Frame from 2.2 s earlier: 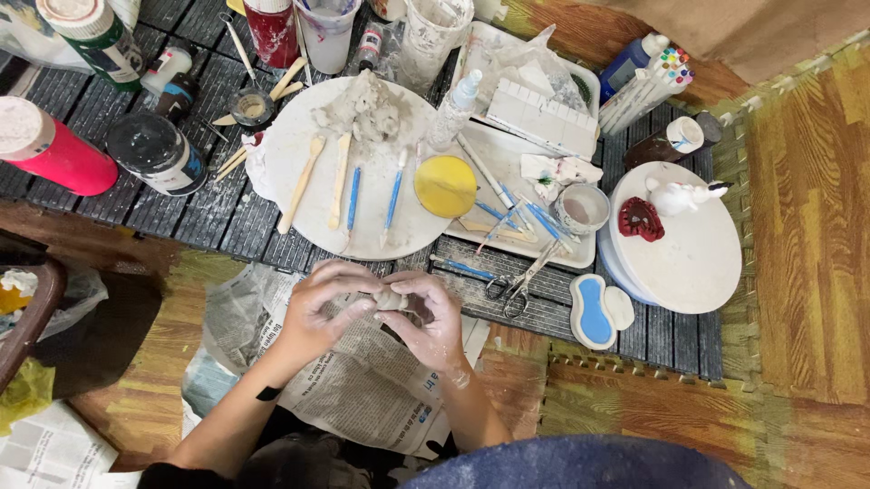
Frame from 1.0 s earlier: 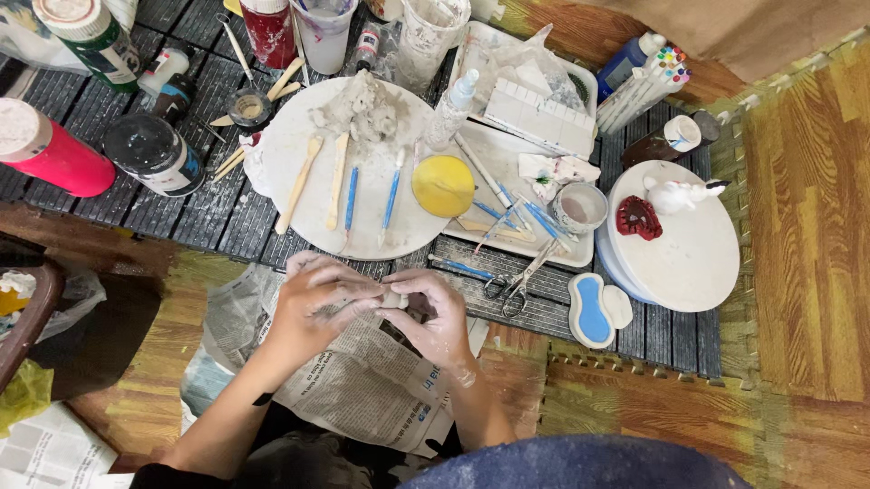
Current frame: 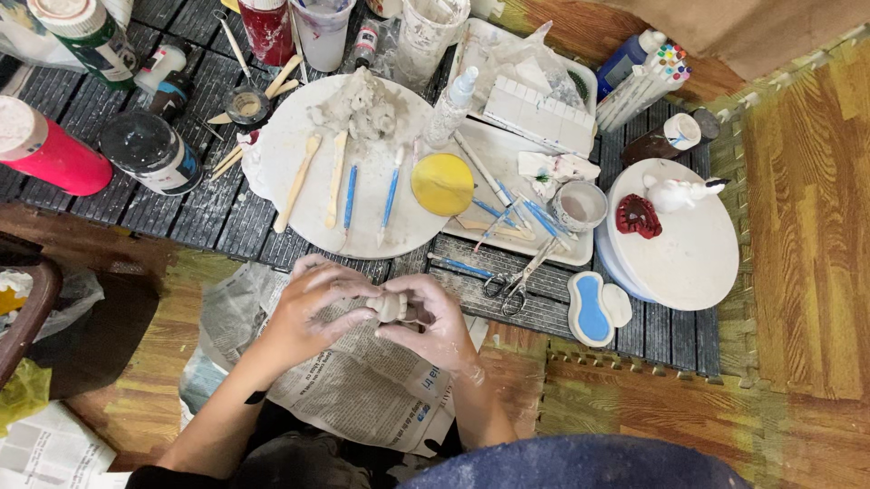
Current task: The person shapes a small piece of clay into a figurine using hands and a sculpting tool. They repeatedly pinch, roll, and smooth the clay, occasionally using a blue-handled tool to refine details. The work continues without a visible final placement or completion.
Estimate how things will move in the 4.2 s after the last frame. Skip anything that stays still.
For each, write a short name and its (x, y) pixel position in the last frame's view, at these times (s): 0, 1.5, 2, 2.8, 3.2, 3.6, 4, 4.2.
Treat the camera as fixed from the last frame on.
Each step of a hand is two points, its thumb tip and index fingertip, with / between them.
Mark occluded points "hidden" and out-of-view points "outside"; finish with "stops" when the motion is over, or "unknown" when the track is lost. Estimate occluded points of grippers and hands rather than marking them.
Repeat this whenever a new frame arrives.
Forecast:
left hand: (371, 322)/(374, 294) (363, 333)/(368, 312) (373, 330)/(380, 305) (380, 328)/(378, 279) (377, 316)/(378, 279) (378, 312)/(373, 268) (374, 318)/(364, 266) (372, 311)/(365, 270)
right hand: (381, 332)/(389, 289) (397, 321)/(378, 300) (407, 297)/(380, 302) (396, 299)/(382, 281) (403, 293)/(386, 283) (396, 303)/(393, 279) (395, 311)/(398, 280) (389, 316)/(399, 288)

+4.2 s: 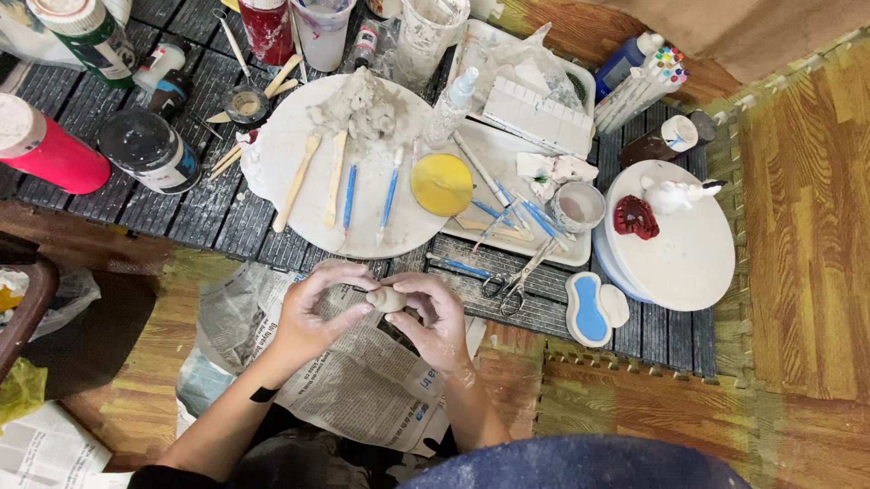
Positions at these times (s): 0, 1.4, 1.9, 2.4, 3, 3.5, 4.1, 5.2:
small gray clay figurine: (386, 299) (391, 303) (388, 300) (392, 290) (393, 300) (394, 300) (394, 294) (402, 313)
left hand: (372, 311)/(365, 269) (372, 322)/(374, 301) (376, 313)/(369, 291) (375, 305)/(373, 285) (374, 313)/(379, 291) (376, 317)/(379, 294) (376, 313)/(378, 290) (383, 327)/(387, 305)
right hand: (388, 316)/(399, 288) (386, 320)/(397, 292) (385, 316)/(399, 293) (390, 307)/(404, 282) (397, 306)/(394, 280) (396, 308)/(392, 283) (396, 305)/(399, 277) (419, 296)/(385, 291)

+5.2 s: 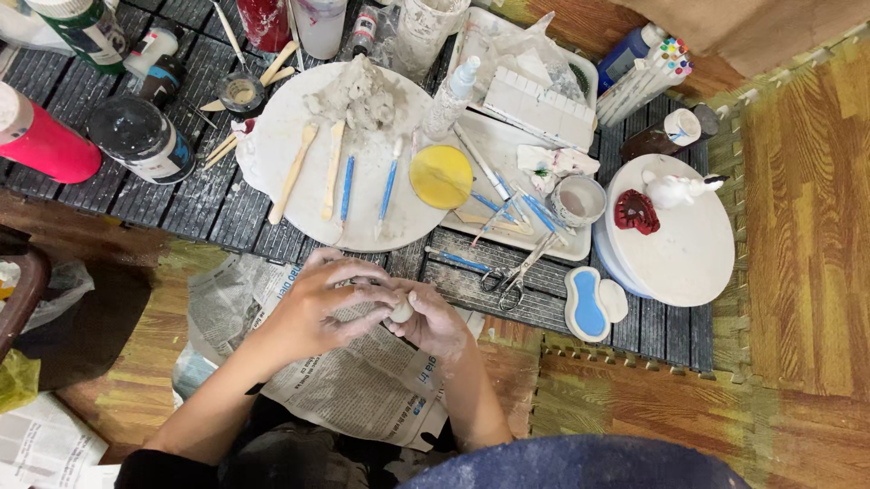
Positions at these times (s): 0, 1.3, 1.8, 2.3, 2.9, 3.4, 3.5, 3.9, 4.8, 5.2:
small gray clay figurine: (401, 308) (405, 294) (415, 273) (401, 287) (388, 313) (379, 317) (368, 313) (343, 283) (316, 263) (327, 268)
blue-handled sculpting tool: (345, 193) (345, 193) (345, 193) (345, 193) (345, 193) (345, 193) (345, 193) (345, 193) (418, 234) (408, 224)
left hand: (383, 322)/(387, 300) (403, 296)/(390, 254) (407, 310)/(395, 269) (396, 313)/(393, 272) (382, 344)/(387, 295) (369, 343)/(380, 299) (366, 339)/(373, 294) (354, 305)/(340, 270) (328, 285)/(314, 247) (338, 293)/(325, 254)
right hand: (418, 291)/(384, 286) (411, 292)/(408, 274) (428, 276)/(420, 259) (420, 289)/(418, 272) (415, 314)/(410, 293) (402, 318)/(404, 304) (404, 290)/(401, 275) (382, 207)/(399, 203) (406, 214)/(406, 202) (422, 239)/(420, 229)

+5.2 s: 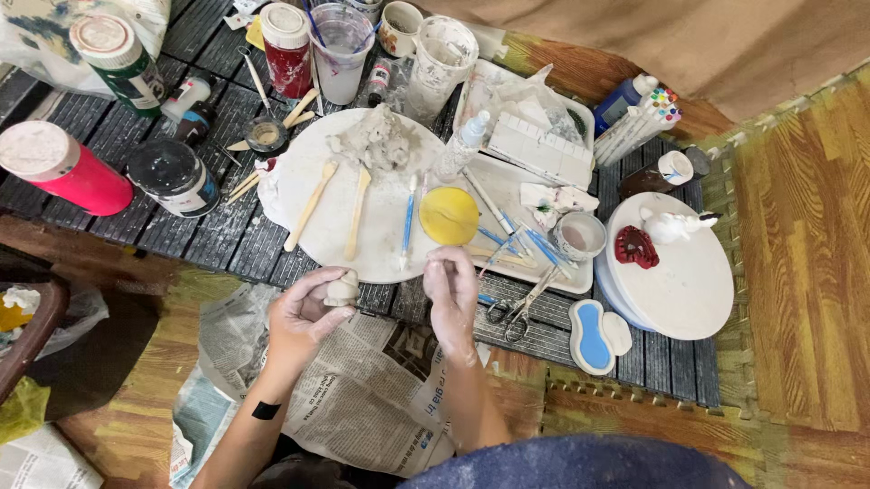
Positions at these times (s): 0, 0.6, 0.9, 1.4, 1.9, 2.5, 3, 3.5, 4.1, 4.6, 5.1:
small gray clay figurine: (341, 289) (355, 319) (353, 321) (384, 332) stops
blue-handled sculpting tool: (422, 246) (411, 235) (414, 297) (483, 348) (472, 345) (468, 339) stops
left hand: (351, 313)/(340, 276) (367, 346)/(355, 303) (364, 352)/(347, 304) (385, 362)/(382, 313) (395, 366)/(386, 319) (393, 364)/(388, 316) (393, 368)/(388, 318) (391, 368)/(388, 320) (386, 366)/(387, 318) stops
right hand: (432, 263)/(430, 252) (405, 174)/(415, 161) (414, 260)/(395, 238) (450, 337)/(423, 337) (432, 346)/(436, 338) stops

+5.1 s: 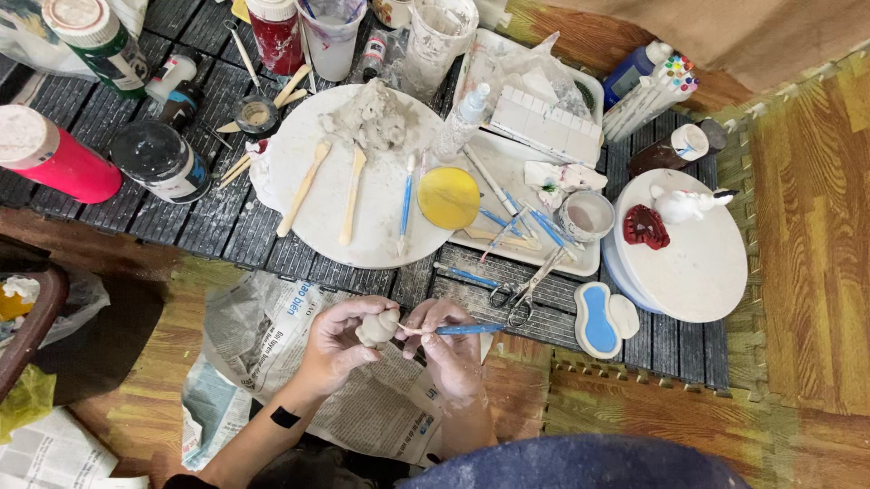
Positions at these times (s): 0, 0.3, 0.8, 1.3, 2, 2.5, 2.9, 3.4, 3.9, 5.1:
small gray clay figurine: (378, 327) (378, 326) (383, 306) (384, 286) (384, 292) (382, 294) stops
blue-handled sculpting tool: (457, 330) (457, 328) (460, 320) (457, 312) (454, 314) (455, 314) (456, 312) (459, 321) (453, 322) (475, 312)
left hand: (373, 358)/(378, 310) (368, 354)/(381, 307) (356, 313)/(381, 287) (383, 302)/(386, 272) (390, 310)/(389, 277) (385, 309)/(387, 278) (380, 306)/(388, 275) (359, 288)/(385, 287) (368, 296)/(388, 288) (370, 299)/(380, 281)
right hand: (427, 334)/(427, 330) (428, 331)/(427, 327) (431, 319)/(435, 311) (422, 306)/(427, 301) (417, 309)/(423, 302) (417, 309)/(423, 304) (421, 309)/(426, 304) (417, 318)/(425, 313) (413, 318)/(419, 314) (441, 299)/(434, 292)

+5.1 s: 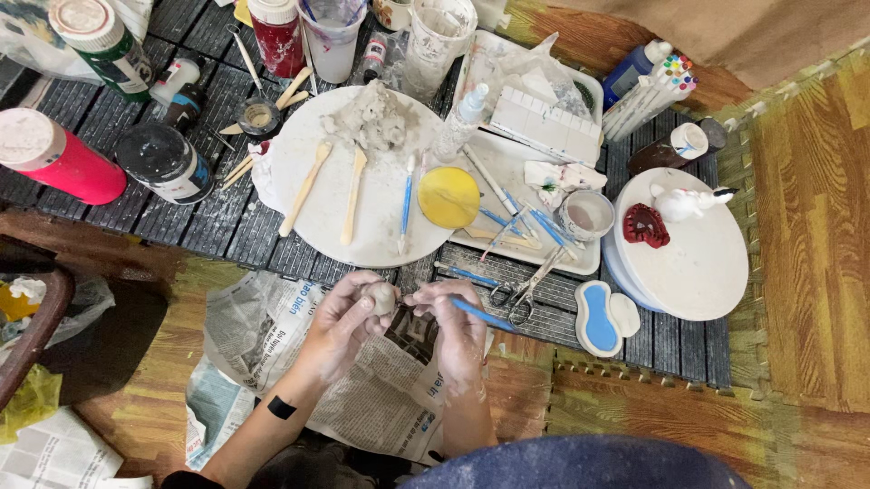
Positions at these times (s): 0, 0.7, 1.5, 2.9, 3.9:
small gray clay figurine: (379, 299) (382, 293) (383, 292) (393, 306) (396, 311)
blue-handled sculpting tool: (474, 311) (430, 347) (442, 319) (456, 325) (457, 330)
left hand: (369, 298)/(380, 280) (388, 310)/(379, 282) (387, 309)/(379, 282) (388, 314)/(397, 290) (380, 302)/(404, 294)
right hand: (440, 298)/(433, 291) (397, 303)/(411, 299) (399, 305)/(415, 280) (414, 310)/(427, 291) (418, 307)/(427, 289)

